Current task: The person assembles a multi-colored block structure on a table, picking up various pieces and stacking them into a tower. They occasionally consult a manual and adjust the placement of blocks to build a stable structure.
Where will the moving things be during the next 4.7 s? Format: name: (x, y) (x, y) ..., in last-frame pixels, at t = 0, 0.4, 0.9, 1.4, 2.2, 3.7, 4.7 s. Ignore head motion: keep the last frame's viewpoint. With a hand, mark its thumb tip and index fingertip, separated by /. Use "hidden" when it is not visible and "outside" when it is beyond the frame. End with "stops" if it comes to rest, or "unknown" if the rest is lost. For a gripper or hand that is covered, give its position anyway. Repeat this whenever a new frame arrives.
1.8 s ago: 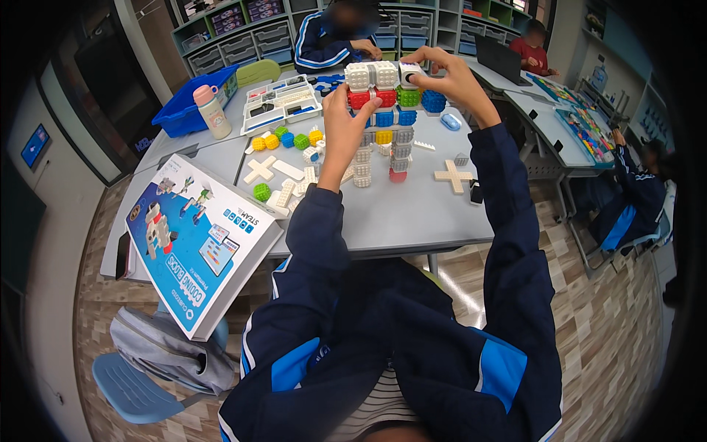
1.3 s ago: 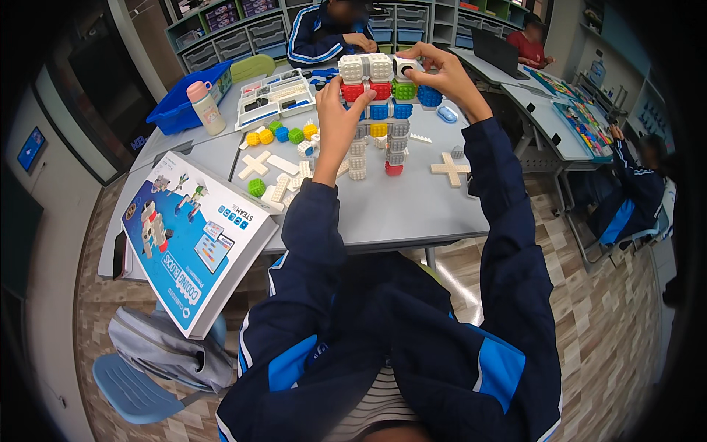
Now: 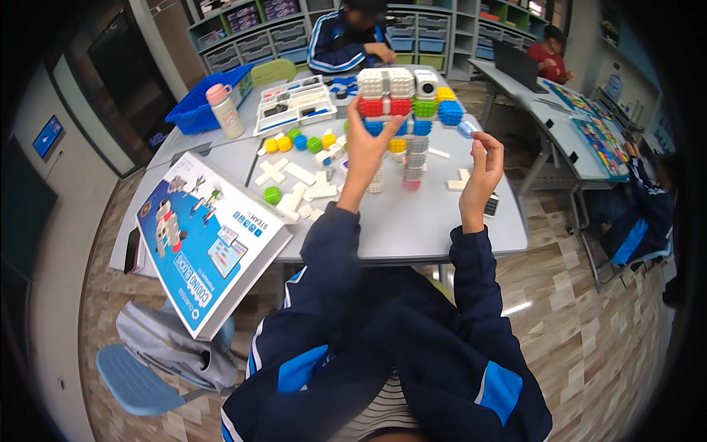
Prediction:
green studded block: (314, 145) (314, 145) (316, 144) (315, 129) (407, 53) (419, 261) (425, 231)
left hand: (402, 118)/(365, 95) (396, 135)/(359, 107) (314, 148)/(311, 137) (321, 142)/(304, 129) (414, 248)/(416, 238) (342, 183)/(336, 173) (264, 230)/(259, 205)
right hand: (478, 140)/(477, 132) (459, 157)/(458, 151) (465, 169)/(459, 163) (461, 180)/(455, 174) (408, 67)/(401, 41) (414, 258)/(421, 247) (423, 237)/(427, 216)

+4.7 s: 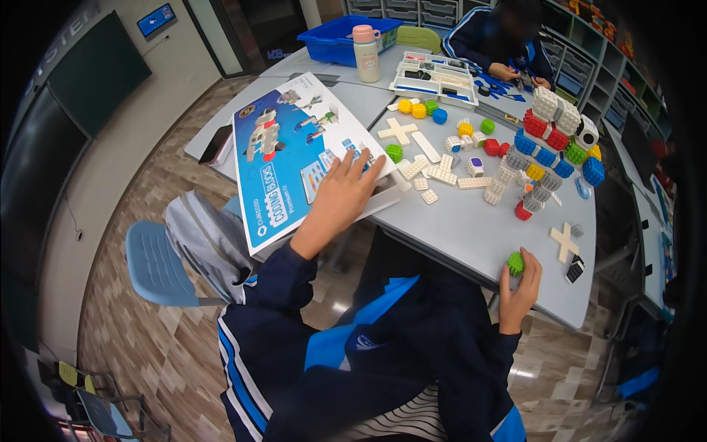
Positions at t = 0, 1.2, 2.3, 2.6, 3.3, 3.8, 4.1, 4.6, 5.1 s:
Coding Blocks kit box: (307, 160) (270, 152) (294, 160) (297, 157) (301, 157) (298, 158) (297, 152) stops
black smartphone: (217, 145) (217, 145) (215, 144) (222, 128) (229, 118) stops
left hand: (372, 183)/(379, 156) (340, 164)/(341, 134) (220, 150)/(210, 159) (226, 135)/(222, 141) (222, 127)/(213, 126) (208, 100)/(204, 97) (283, 213)/(284, 182) (296, 210)/(308, 178) (289, 208)/(298, 176)
right hand: (509, 267)/(523, 249) (389, 181)/(375, 153) (390, 189)/(356, 167) (390, 196)/(368, 169) (380, 191)/(378, 171) (387, 193)/(355, 161) (386, 191)/(352, 171) (382, 190)/(358, 146) (428, 218)/(410, 135)

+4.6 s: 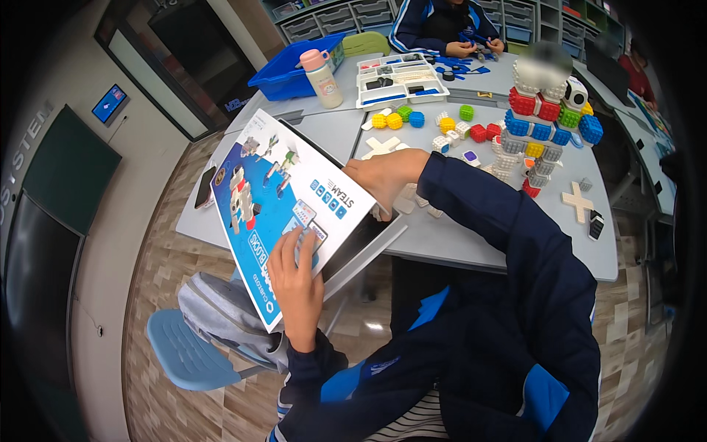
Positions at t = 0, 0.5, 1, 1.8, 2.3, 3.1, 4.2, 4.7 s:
Coding Blocks kit box: (285, 210) (287, 212) (301, 217) stops
stack of white connector plates: hidden (417, 203) (491, 272) (483, 287) (480, 291) (475, 290) (474, 291) hidden
small white connector plate: hidden hidden hidden hidden (581, 88) (556, 69) stops
left hand: (308, 270)/(309, 235) (300, 271)/(299, 238) (433, 302)/(427, 245) (480, 267)/(493, 265) (474, 270)/(492, 264) (470, 272)/(487, 264) (468, 273)/(486, 264) unknown
right hand: (386, 218)/(347, 181) (446, 239)/(400, 157) (498, 315)/(488, 222) (501, 270)/(500, 254) (567, 106)/(570, 86) (559, 71)/(548, 62) (557, 76)/(548, 63) (556, 87)/(547, 64)

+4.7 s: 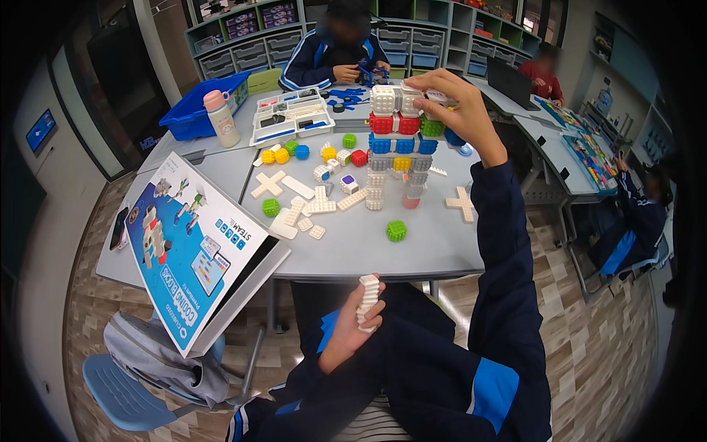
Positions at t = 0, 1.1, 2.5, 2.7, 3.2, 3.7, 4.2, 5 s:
multi-colored block tower: (403, 146) (403, 146) (403, 146) (403, 146) (403, 146) (411, 223) (411, 169) (406, 137)
white sensor cube with black lens: (438, 106) (438, 106) (438, 106) (438, 106) (438, 106) (450, 242) (450, 144) (435, 99)
stack of white connector plates: hidden (368, 302) (367, 305) (371, 307) (381, 312) (376, 256) (369, 187) (363, 133)
small white connector plate: (411, 87) (412, 89) (417, 91) (417, 91) (417, 91) (427, 248) (425, 138) (414, 84)
right hand: (419, 103)/(411, 84) (412, 111)/(411, 86) (422, 135)/(421, 102) (399, 236)/(399, 209) (415, 268)/(408, 257) (478, 234)/(463, 207) (470, 158)/(463, 144) (449, 114)/(449, 113)

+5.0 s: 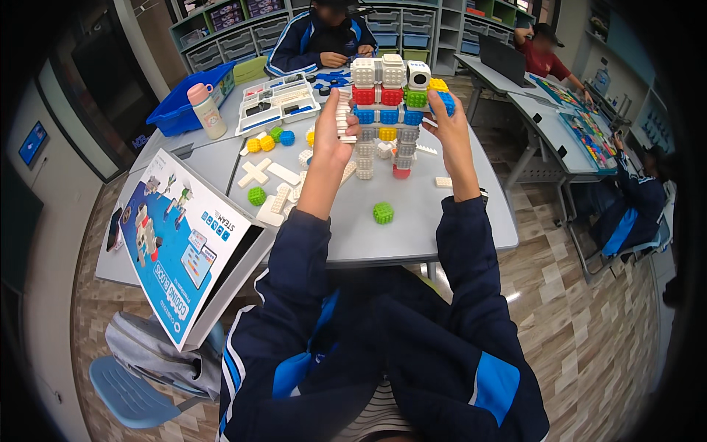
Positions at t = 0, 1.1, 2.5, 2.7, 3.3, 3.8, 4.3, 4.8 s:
multi-colored block tower: (389, 116) (393, 120) (407, 117) (403, 118) (386, 121) stops
white sensor cube with black lens: (418, 75) (422, 75) (448, 78) (442, 77) (421, 75) (420, 73) stops
small white connector plate: (392, 61) (398, 62) (428, 60) (420, 59) (394, 59) (392, 57) stops
left hand: (332, 89)/(342, 95) (362, 189)/(348, 177) (366, 193)/(357, 179) (368, 192)/(356, 171) (366, 190)/(354, 173) (361, 192)/(355, 176) stops
right hand: (432, 91)/(435, 90) (434, 90)/(440, 96) (425, 108)/(426, 103) (418, 108)/(420, 102) (402, 110)/(406, 104) (400, 109)/(407, 103) stops

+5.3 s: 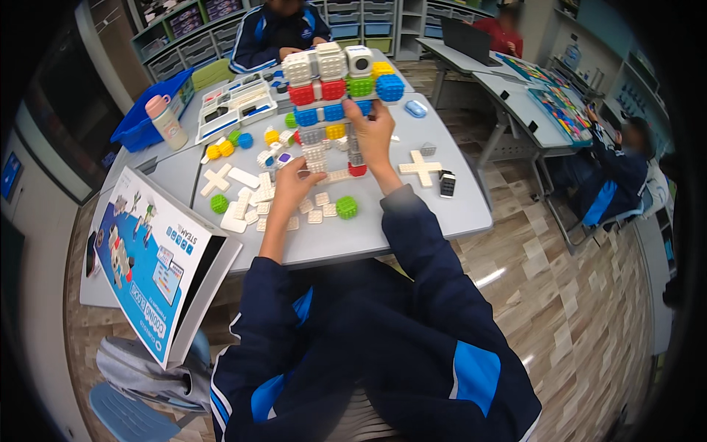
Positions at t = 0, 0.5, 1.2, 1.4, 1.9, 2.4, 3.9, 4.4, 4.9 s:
small white connector plate: hidden hidden hidden hidden (436, 115) (421, 118) (362, 173) stops
left hand: (324, 177)/(317, 166) (325, 132)/(310, 109) (330, 129)/(315, 113) (328, 130)/(310, 109) (318, 116)/(307, 99) (318, 109)/(312, 104) (324, 136)/(322, 135) stops
right hand: (346, 101)/(354, 94) (340, 109)/(350, 103) (377, 111)/(376, 100) (404, 121)/(403, 108) (437, 112)/(437, 100) (420, 118)/(418, 107) (365, 177)/(372, 170) (363, 173)/(367, 154) (364, 172)/(371, 162)

